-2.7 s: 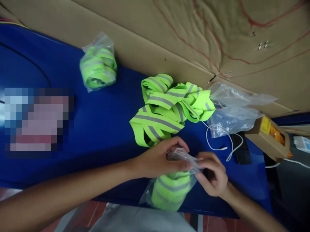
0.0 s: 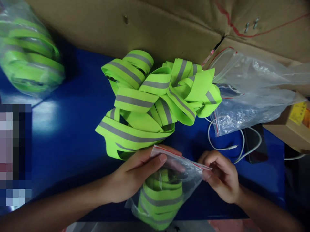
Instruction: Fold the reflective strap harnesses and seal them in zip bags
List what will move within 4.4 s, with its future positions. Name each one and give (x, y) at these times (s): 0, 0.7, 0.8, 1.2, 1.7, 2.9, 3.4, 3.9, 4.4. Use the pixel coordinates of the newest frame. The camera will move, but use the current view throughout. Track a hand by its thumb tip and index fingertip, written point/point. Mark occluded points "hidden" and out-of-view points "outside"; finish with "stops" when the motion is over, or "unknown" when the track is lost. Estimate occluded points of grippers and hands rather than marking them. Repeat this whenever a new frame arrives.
zip bag with folded reflective harness: (166, 189) (167, 190) (167, 192) (173, 191) (172, 197) (169, 205) (166, 210) stops
left hand: (170, 154)/(181, 158) (172, 175)/(181, 151) (171, 177)/(181, 151) (173, 207)/(185, 156) (173, 193)/(187, 159) (173, 179)/(177, 175) (177, 182)/(177, 180) (178, 179)/(177, 177) (175, 177)/(178, 182)
right hand: (203, 171)/(206, 173) (203, 169)/(206, 173) (203, 171)/(207, 174) (199, 176)/(202, 176) (198, 179)/(199, 179) (195, 185)/(196, 184) (192, 186)/(192, 185) stops

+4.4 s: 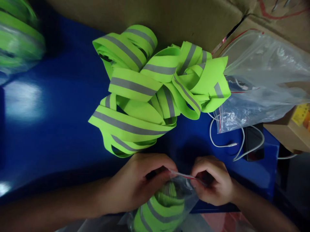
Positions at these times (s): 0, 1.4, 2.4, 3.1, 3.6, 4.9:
zip bag with folded reflective harness: (162, 205) (162, 211) (161, 206) (181, 169) hidden hidden
neon reflective strap harness: (130, 63) (130, 63) (130, 63) (130, 63) (130, 63) (148, 70)
left hand: (173, 173)/(176, 177) (179, 179)/(181, 180) (171, 176)/(181, 181) (168, 197)/(181, 153) unknown
right hand: (190, 180)/(192, 180) (184, 178)/(185, 178) (185, 189)/(192, 185) (204, 161)/(199, 165) (199, 155)/(192, 157) (192, 184)/(188, 173)

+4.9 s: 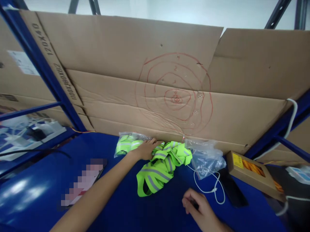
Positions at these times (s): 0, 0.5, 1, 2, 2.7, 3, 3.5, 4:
neon reflective strap harness: (160, 151) (154, 140) (156, 150) (163, 165) (155, 163) (155, 169) (157, 172) (156, 175)
left hand: (151, 156)/(162, 142) (151, 135)/(153, 127) (154, 136)/(160, 130) (165, 169)/(171, 131) unknown

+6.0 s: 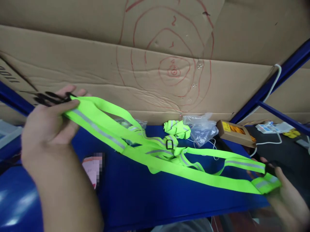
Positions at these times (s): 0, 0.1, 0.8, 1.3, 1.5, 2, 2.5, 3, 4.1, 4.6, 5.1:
neon reflective strap harness: (162, 158) (167, 163) (172, 155) (172, 157) (173, 156) (177, 152) (175, 148) (177, 145) (176, 148) (171, 147) (170, 147)
left hand: (86, 103)/(80, 93) (101, 106)/(106, 94) (155, 132)/(172, 108) (164, 137)/(178, 106) (171, 138)/(172, 102) (182, 152)/(180, 117) (183, 136)/(180, 134) (187, 142)/(183, 126) (185, 134)/(188, 129) (172, 118)/(191, 134) (177, 129)/(178, 124)

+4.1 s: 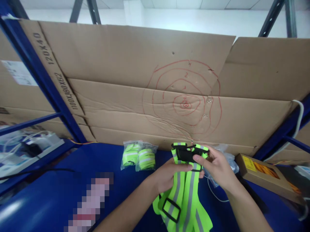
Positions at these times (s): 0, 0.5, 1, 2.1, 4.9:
neon reflective strap harness: (185, 186) (179, 183) (179, 182) (183, 176) hidden
left hand: (195, 169)/(199, 163) (182, 150)/(201, 171) (186, 163)/(188, 156) (194, 165)/(193, 159) unknown
right hand: (192, 157)/(190, 149) (198, 164)/(188, 157) (188, 160)/(187, 146) (187, 161)/(185, 152) (175, 178)/(167, 183)

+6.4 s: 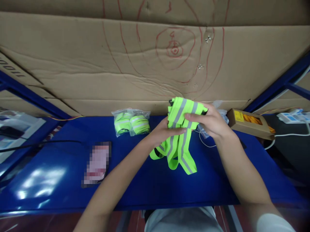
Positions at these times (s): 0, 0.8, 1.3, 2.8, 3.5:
neon reflective strap harness: (183, 126) (189, 129) (183, 129) (177, 117) (181, 110)
left hand: (188, 131)/(187, 121) (181, 124)/(185, 125) unknown
right hand: (183, 119)/(181, 111) (183, 124)/(173, 118) (192, 128)/(177, 113) (179, 112)/(178, 108) (186, 106)/(185, 98)

